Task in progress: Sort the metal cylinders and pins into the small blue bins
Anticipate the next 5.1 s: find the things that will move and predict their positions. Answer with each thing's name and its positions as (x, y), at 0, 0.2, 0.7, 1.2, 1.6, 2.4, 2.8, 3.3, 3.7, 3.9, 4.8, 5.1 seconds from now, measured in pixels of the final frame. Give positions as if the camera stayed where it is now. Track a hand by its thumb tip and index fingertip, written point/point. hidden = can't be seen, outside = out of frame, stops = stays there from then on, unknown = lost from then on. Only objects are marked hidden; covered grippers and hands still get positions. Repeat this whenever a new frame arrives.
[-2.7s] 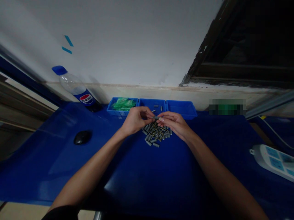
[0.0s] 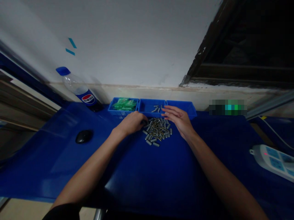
grey metal cylinder: hidden hidden (150, 117) (156, 118) (160, 116) hidden hidden hidden hidden hidden hidden hidden
grey metal cylinder: hidden hidden hidden hidden hidden (153, 118) (156, 120) (156, 120) (161, 114) hidden hidden hidden
left hand: (141, 123)/(148, 123) (141, 124)/(146, 125) (149, 119)/(152, 116) (156, 120)/(157, 114) (147, 122)/(152, 122) (151, 120)/(154, 117) (156, 121)/(157, 117) (153, 122)/(154, 120) (148, 127)/(149, 125) (147, 128)/(149, 126) (149, 123)/(153, 122) (155, 120)/(153, 119)
right hand: (165, 113)/(164, 108) (165, 113)/(164, 110) (165, 113)/(163, 111) (159, 121)/(156, 117) (162, 119)/(160, 115) (160, 120)/(158, 116) (159, 122)/(157, 118) (160, 121)/(158, 119) (162, 118)/(160, 113) (162, 118)/(160, 111) (161, 120)/(158, 116) (159, 122)/(157, 118)

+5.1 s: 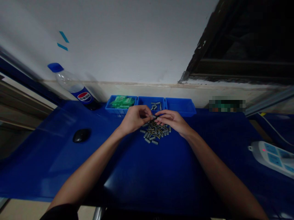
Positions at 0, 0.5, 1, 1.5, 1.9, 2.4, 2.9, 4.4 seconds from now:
left hand: (153, 118)/(151, 118) (155, 122)/(154, 120) (150, 123)/(151, 120) (139, 129)/(144, 128) (144, 128)/(145, 127) (146, 127)/(147, 124) (146, 120)/(148, 116) (142, 127)/(144, 128)
right hand: (157, 120)/(155, 116) (158, 119)/(157, 116) (160, 115)/(159, 111) (163, 113)/(161, 107) (162, 113)/(160, 109) (161, 113)/(160, 110) (161, 114)/(159, 112) (162, 112)/(160, 108)

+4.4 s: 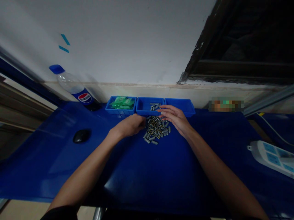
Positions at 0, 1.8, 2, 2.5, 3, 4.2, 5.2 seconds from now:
left hand: (142, 128)/(144, 128) (144, 121)/(148, 123) (143, 121)/(149, 117) (142, 121)/(145, 122) (141, 122)/(146, 122) (144, 121)/(147, 123) (155, 116)/(155, 112)
right hand: (161, 112)/(160, 108) (160, 115)/(158, 110) (160, 114)/(158, 110) (160, 115)/(158, 112) (159, 116)/(157, 113) (162, 113)/(159, 109) (158, 118)/(155, 114)

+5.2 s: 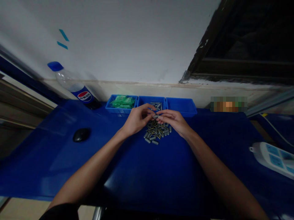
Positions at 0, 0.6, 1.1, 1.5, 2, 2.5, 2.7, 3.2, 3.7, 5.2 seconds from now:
grey metal cylinder: hidden hidden hidden hidden hidden hidden hidden (166, 119) (159, 119) hidden
left hand: (156, 116)/(156, 111) (150, 124)/(161, 123) (148, 121)/(153, 122) (147, 121)/(151, 121) (154, 116)/(152, 113) (149, 121)/(156, 120) (150, 127)/(152, 127) (142, 133)/(147, 131) (157, 120)/(156, 116) (152, 128)/(155, 120)
right hand: (159, 118)/(156, 114) (162, 113)/(161, 105) (163, 113)/(161, 109) (164, 112)/(161, 110) (160, 118)/(158, 114) (175, 106)/(175, 104) (168, 114)/(168, 113) (164, 121)/(163, 119) (163, 122)/(161, 118) (160, 123)/(159, 118)

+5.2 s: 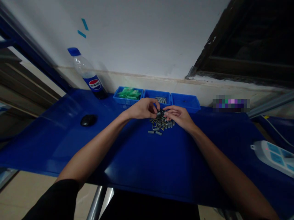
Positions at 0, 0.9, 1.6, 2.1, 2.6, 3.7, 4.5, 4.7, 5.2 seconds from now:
grey metal cylinder: (151, 132) hidden (161, 111) (163, 110) hidden hidden hidden hidden hidden
grey metal cylinder: (158, 133) (158, 133) (158, 133) (158, 133) hidden (162, 111) (164, 111) hidden hidden
grey metal cylinder: hidden hidden (158, 124) (158, 124) (158, 124) (158, 124) (158, 124) (158, 122) (160, 117)
left hand: (157, 118)/(160, 111) (149, 134)/(153, 130) (160, 113)/(159, 112) (161, 113)/(159, 111) (158, 131)/(162, 131) (163, 114)/(164, 112) (161, 113)/(160, 111) (157, 124)/(161, 122) (153, 127)/(157, 128)
right hand: (165, 114)/(163, 111) (170, 106)/(168, 99) (168, 108)/(165, 106) (165, 112)/(165, 109) (172, 104)/(173, 97) (170, 107)/(168, 104) (166, 113)/(165, 110) (169, 108)/(168, 100) (171, 106)/(170, 99)

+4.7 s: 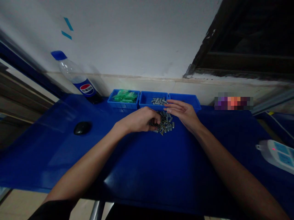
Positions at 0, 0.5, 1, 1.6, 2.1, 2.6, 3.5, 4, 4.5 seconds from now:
grey metal cylinder: (156, 129) (158, 123) (160, 117) (164, 108) hidden hidden hidden hidden hidden
left hand: (156, 128)/(159, 126) (151, 131)/(155, 132) (158, 119)/(162, 118) (159, 112)/(161, 109) (157, 112)/(159, 113) (167, 128)/(166, 127) (170, 120)/(174, 119) (167, 106)/(167, 107) (165, 113)/(168, 115)
right hand: (167, 111)/(166, 102) (169, 108)/(168, 100) (170, 109)/(167, 104) (166, 112)/(165, 108) (169, 107)/(167, 105) (175, 122)/(173, 122) (179, 117)/(178, 116) (176, 118)/(174, 113) (174, 124)/(172, 122)

